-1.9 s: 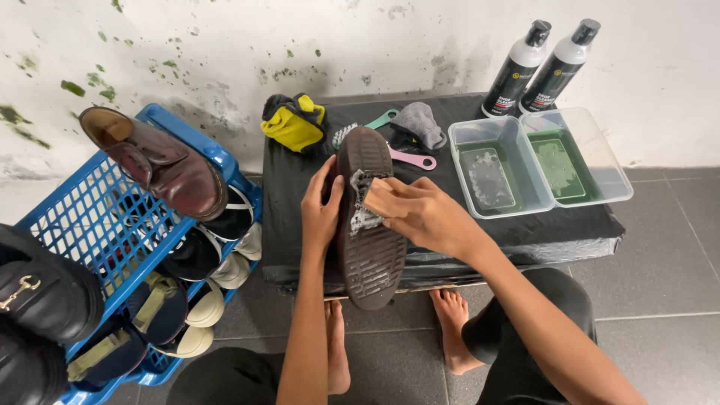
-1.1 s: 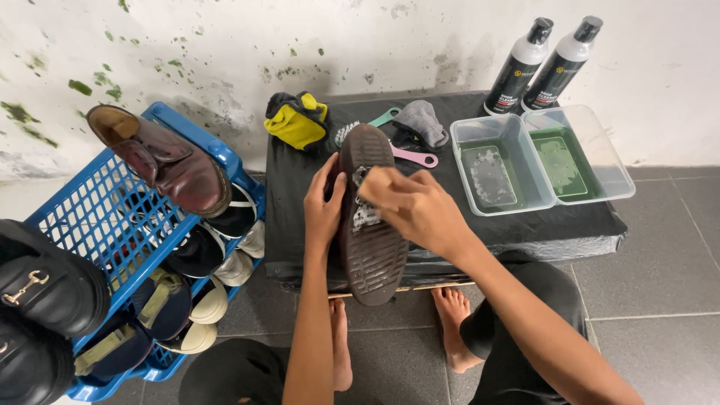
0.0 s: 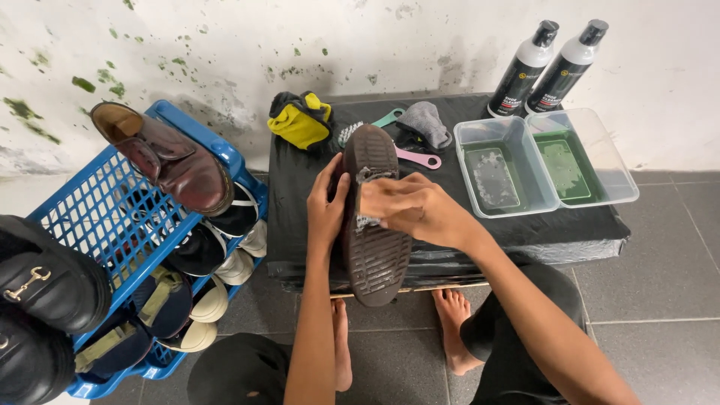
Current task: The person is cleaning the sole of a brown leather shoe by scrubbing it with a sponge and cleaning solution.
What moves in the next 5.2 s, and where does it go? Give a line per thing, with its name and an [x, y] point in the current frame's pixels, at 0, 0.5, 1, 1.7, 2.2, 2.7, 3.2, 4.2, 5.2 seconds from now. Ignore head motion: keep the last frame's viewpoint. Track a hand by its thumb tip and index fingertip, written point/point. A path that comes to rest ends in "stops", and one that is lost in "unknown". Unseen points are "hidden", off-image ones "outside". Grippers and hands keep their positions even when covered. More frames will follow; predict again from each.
small wooden scrubbing brush: [375, 200] [375, 193] [378, 191] [380, 185] [370, 198] [374, 186] [371, 200] [369, 197] [374, 186]
right hand: [380, 216]/[357, 195] [377, 208]/[358, 198] [384, 210]/[359, 191] [386, 202]/[371, 191] [380, 212]/[373, 194] [382, 208]/[372, 183] [382, 220]/[360, 196] [379, 215]/[362, 198] [382, 204]/[369, 192]

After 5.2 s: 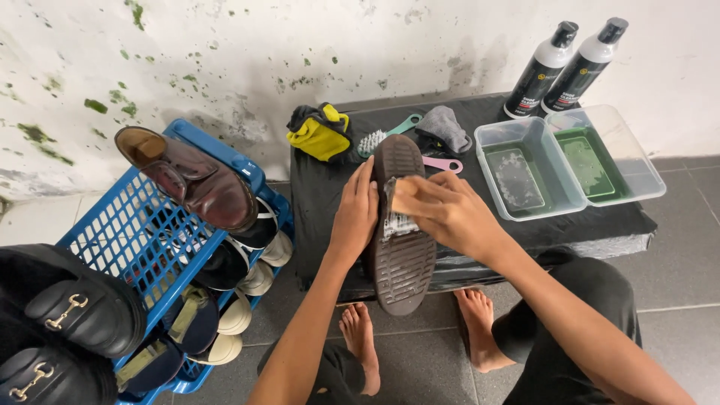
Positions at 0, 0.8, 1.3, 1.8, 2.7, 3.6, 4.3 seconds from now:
small wooden scrubbing brush: [405, 197] [399, 214] [412, 197] [413, 195] [414, 198] [411, 210] [404, 212]
left hand: [373, 185]/[371, 157] [374, 188]/[371, 153] [376, 188]/[375, 151] [376, 149]/[374, 138] [373, 147]/[380, 141] [372, 146]/[380, 137] [367, 153]/[377, 146]
right hand: [414, 214]/[400, 203] [407, 235]/[394, 221] [414, 217]/[401, 195] [420, 217]/[407, 188] [424, 220]/[410, 197] [417, 230]/[403, 218] [416, 223]/[397, 213]

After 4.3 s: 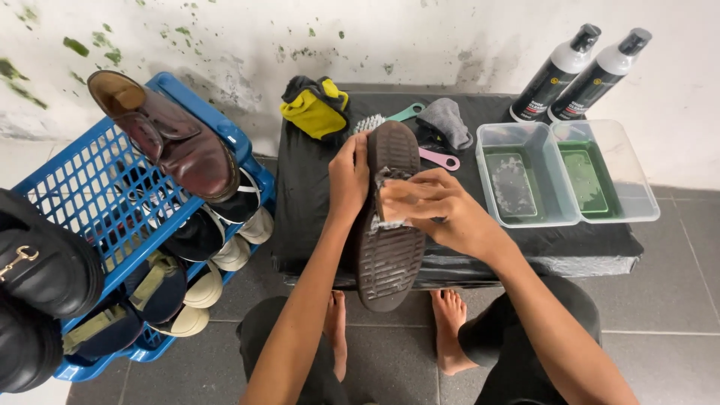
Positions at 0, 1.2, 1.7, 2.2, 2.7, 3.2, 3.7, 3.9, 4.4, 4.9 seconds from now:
small wooden scrubbing brush: [394, 204] [387, 191] [397, 187] [396, 197] [405, 193] [396, 196] [400, 190] [394, 215] [394, 198] [406, 190]
right hand: [404, 217]/[386, 204] [396, 207]/[385, 198] [407, 206]/[390, 190] [400, 216]/[384, 198] [415, 214]/[400, 188] [404, 216]/[395, 193] [409, 209]/[395, 185] [403, 230]/[389, 212] [404, 220]/[392, 201] [414, 212]/[407, 200]

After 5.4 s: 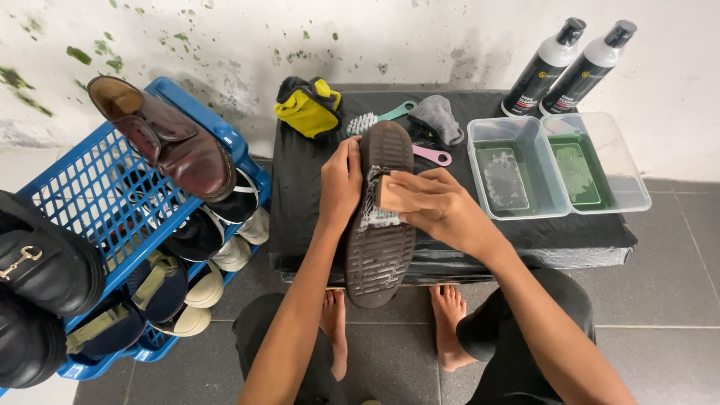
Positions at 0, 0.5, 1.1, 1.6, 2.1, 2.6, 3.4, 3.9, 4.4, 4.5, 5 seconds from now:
small wooden scrubbing brush: [391, 194] [393, 197] [394, 197] [400, 186] [390, 204] [389, 201] [397, 207] [387, 203] [402, 188] [400, 180] [389, 193]
right hand: [405, 212]/[388, 187] [407, 217]/[391, 190] [405, 216]/[388, 191] [411, 209]/[395, 179] [402, 225]/[386, 194] [403, 222]/[386, 195] [415, 223]/[393, 201] [398, 222]/[383, 207] [409, 205]/[394, 187] [409, 201]/[400, 182] [402, 207]/[390, 190]

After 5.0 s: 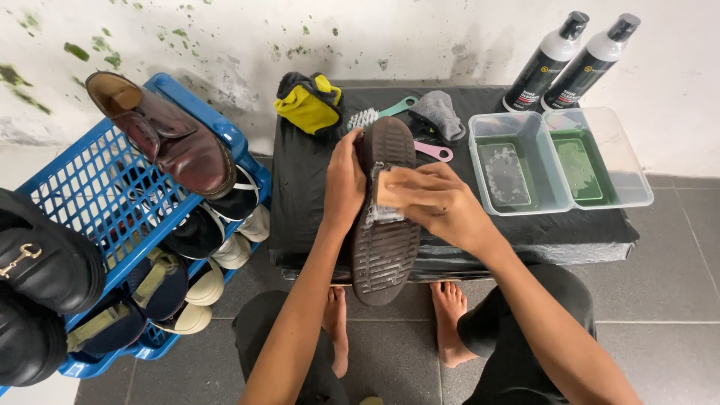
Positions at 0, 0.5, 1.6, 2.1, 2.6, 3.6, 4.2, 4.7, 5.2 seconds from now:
left hand: [354, 152]/[362, 125] [354, 149]/[360, 128] [359, 144]/[362, 136] stops

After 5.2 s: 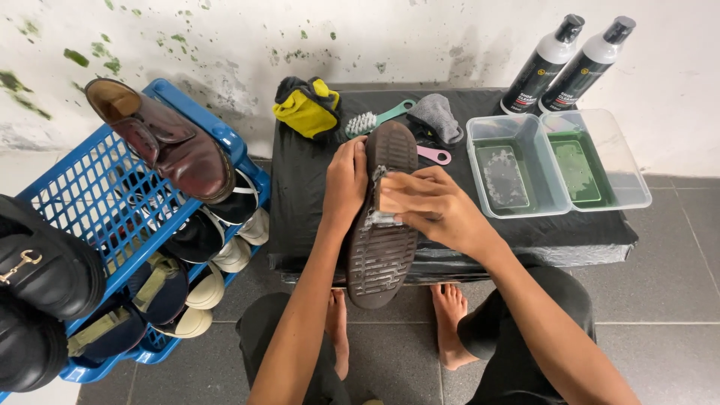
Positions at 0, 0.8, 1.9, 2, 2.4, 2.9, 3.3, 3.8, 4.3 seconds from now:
right hand: [392, 215]/[378, 192] [396, 201]/[384, 179] [398, 217]/[385, 204] [398, 206]/[385, 186] [399, 219]/[387, 210] [395, 224]/[384, 215] [401, 213]/[383, 190] [390, 226]/[380, 215] [401, 220]/[388, 212]

